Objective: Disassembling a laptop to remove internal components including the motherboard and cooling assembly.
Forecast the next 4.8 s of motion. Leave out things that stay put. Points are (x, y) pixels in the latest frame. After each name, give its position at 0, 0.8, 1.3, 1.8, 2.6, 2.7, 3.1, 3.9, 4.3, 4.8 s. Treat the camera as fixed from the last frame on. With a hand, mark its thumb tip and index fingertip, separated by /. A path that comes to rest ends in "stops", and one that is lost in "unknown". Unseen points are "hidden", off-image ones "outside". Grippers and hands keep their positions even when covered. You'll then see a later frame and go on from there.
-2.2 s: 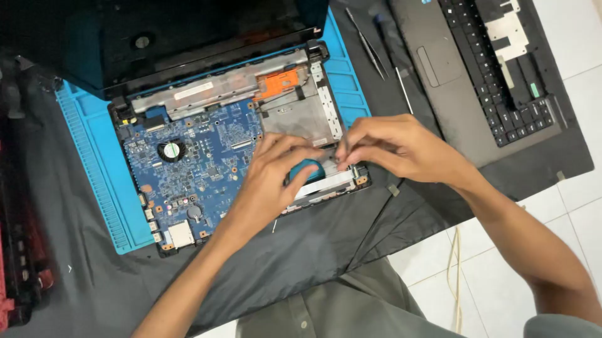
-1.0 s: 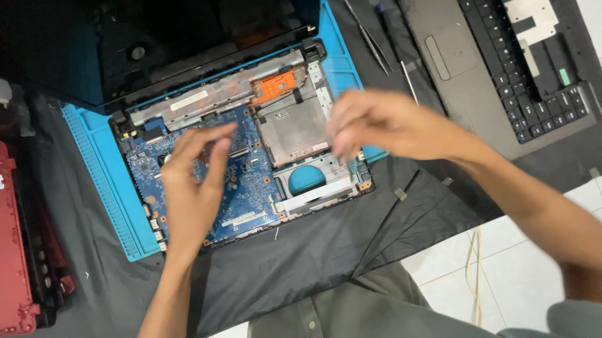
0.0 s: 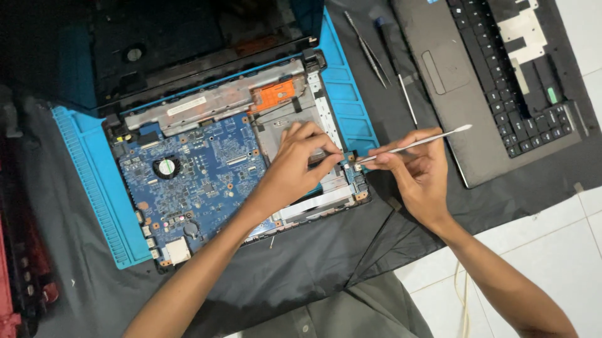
metal spudger pry tool: (414, 144) (368, 168) (329, 99) (371, 113) (378, 128) (378, 128) (378, 128) (378, 128) (378, 128) (376, 121)
small blue USB daughterboard: (354, 173) (353, 173) (356, 169) (356, 169) (370, 56) (364, 37) (376, 20) (349, 43) stops
left hand: (339, 161)/(335, 156) (339, 164)/(339, 159) (342, 167)/(340, 160) (346, 153)/(335, 155) (346, 138)/(340, 123) (348, 143)/(342, 125) (347, 144)/(344, 131) (243, 196)/(248, 184) (260, 233)/(265, 217) (261, 222)/(265, 209)
right hand: (385, 154)/(403, 142) (356, 177)/(362, 168) (340, 142)/(329, 121) (374, 136)/(374, 111) (375, 51)/(374, 34) (369, 30)/(369, 16) (381, 10)/outside (350, 190)/(347, 169) (378, 133)/(379, 122) (374, 131)/(375, 115)

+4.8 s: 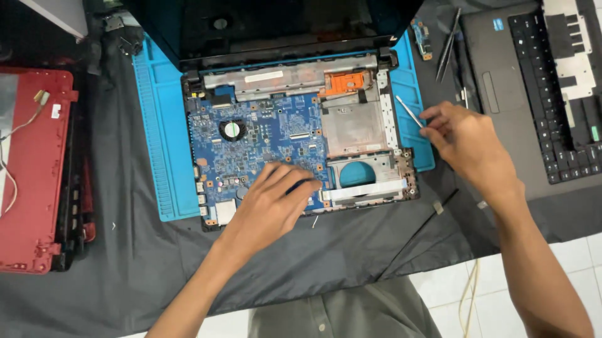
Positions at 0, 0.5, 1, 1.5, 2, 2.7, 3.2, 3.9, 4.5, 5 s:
metal spudger pry tool: (420, 124) (465, 107) (354, 178) (368, 186) (363, 188) (345, 188) (332, 188) (389, 155) (441, 59) (434, 41)
blue motherboard: (259, 156) (259, 156) (259, 156) (259, 156) (259, 156) (259, 156) (259, 156) (259, 156) (265, 156) (273, 165)
left hand: (307, 200)/(315, 186) (304, 203)/(309, 191) (303, 200)/(307, 189) (305, 205)/(309, 192) (307, 206)/(312, 192) (304, 208)/(312, 193) (305, 209)/(317, 190) (296, 200)/(301, 183) (193, 102)/(178, 78) (202, 127)/(185, 101)
right hand: (424, 131)/(428, 117) (460, 117)/(457, 104) (371, 189)/(360, 169) (392, 205)/(365, 186) (387, 201)/(365, 184) (342, 206)/(343, 179) (333, 205)/(336, 186) (369, 173)/(378, 160) (423, 47)/(405, 43) (415, 37)/(398, 36)

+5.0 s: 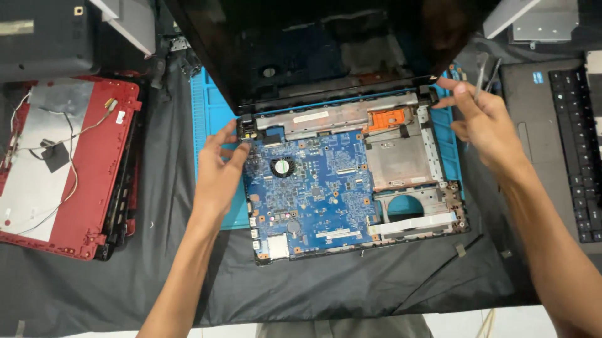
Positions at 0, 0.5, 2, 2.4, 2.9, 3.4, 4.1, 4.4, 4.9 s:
metal spudger pry tool: (478, 92) hidden (326, 137) (323, 139) (323, 140) (324, 140) (324, 139) (326, 133) (301, 114)
left hand: (247, 147)/(235, 122) (248, 145)/(247, 127) (250, 151)/(255, 150) (250, 152)/(255, 149) (250, 153)/(255, 151) (249, 151)/(256, 149) (251, 151)/(256, 147) (252, 148)/(257, 145) (253, 145)/(260, 144)

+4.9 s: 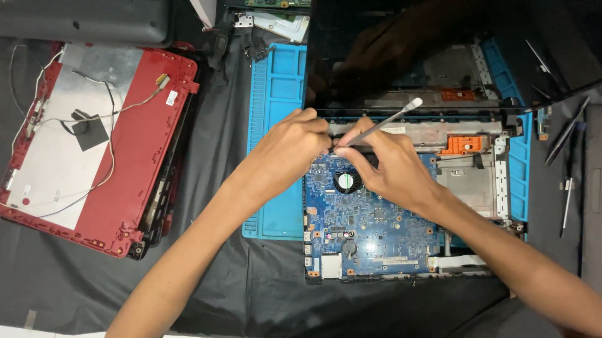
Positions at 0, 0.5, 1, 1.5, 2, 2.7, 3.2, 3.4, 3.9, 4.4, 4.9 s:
metal spudger pry tool: (378, 126) (355, 130) (403, 111) (412, 133) (437, 134) (515, 176) (543, 191) (536, 195) (529, 195) (546, 200) (546, 200)
left hand: (314, 151)/(320, 151) (321, 151)/(316, 151) (325, 152)/(322, 150) (326, 152)/(324, 151) (328, 134)/(322, 130) (327, 128)/(321, 126) (295, 135)/(295, 130) (284, 135)/(293, 125) (284, 132)/(289, 128) (305, 148)/(300, 134) (311, 150)/(311, 139)
right hand: (340, 154)/(344, 141) (335, 154)/(336, 140) (352, 143)/(354, 136) (361, 155)/(360, 145) (379, 140)/(376, 136) (506, 204)/(501, 193) (526, 219)/(532, 200) (522, 220)/(527, 199) (519, 216)/(531, 195) (515, 211)/(532, 191) (492, 200)/(493, 184)

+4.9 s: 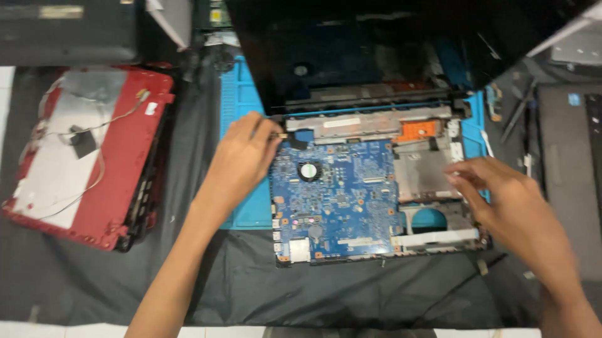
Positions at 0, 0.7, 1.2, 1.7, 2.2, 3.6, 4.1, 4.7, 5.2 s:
blue motherboard: (334, 200) (333, 198) (336, 199) (335, 200) (347, 214) (386, 174) (373, 194) (357, 210) (362, 211)
open laptop chassis with screen: (369, 131) (369, 131) (369, 131) (369, 131) (369, 131) (369, 131) (369, 131) (389, 125) (390, 133)
left hand: (280, 145)/(277, 134) (291, 156)/(288, 146) (266, 164)/(281, 137) (253, 157)/(268, 130) (250, 143)/(258, 132) (276, 123)/(272, 87) (264, 56)/(253, 18) outside (417, 72)/(447, 46)
right hand: (456, 183)/(456, 168) (395, 172)/(393, 170) (403, 169)/(401, 169) (396, 173)/(389, 166) (400, 172)/(392, 164) (438, 150)/(429, 134) (435, 152)/(425, 136) (410, 168)/(400, 161) (414, 171)/(404, 166)

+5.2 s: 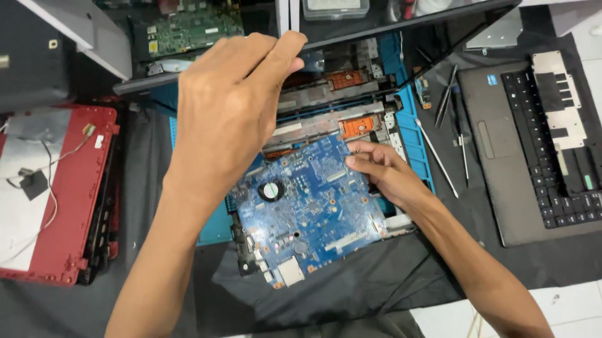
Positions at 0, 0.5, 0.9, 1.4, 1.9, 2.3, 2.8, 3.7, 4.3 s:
blue motherboard: (307, 207) (313, 197) (341, 211) (458, 200) (554, 161) (556, 151) (538, 147) stops
left hand: (287, 74)/(296, 49) (287, 69)/(296, 28) (315, 87)/(314, 39) (398, 190)/(393, 154) (505, 103)/(501, 99) (512, 101)/(526, 85) (328, 158)/(335, 142) (197, 131)/(191, 109) (211, 140)/(188, 111)
right hand: (349, 162)/(340, 159) (351, 154)/(345, 146) (381, 160)/(375, 154) (527, 193)/(515, 183) outside outside (482, 198)/(485, 180) (401, 194)/(411, 191) (468, 145)/(471, 136)

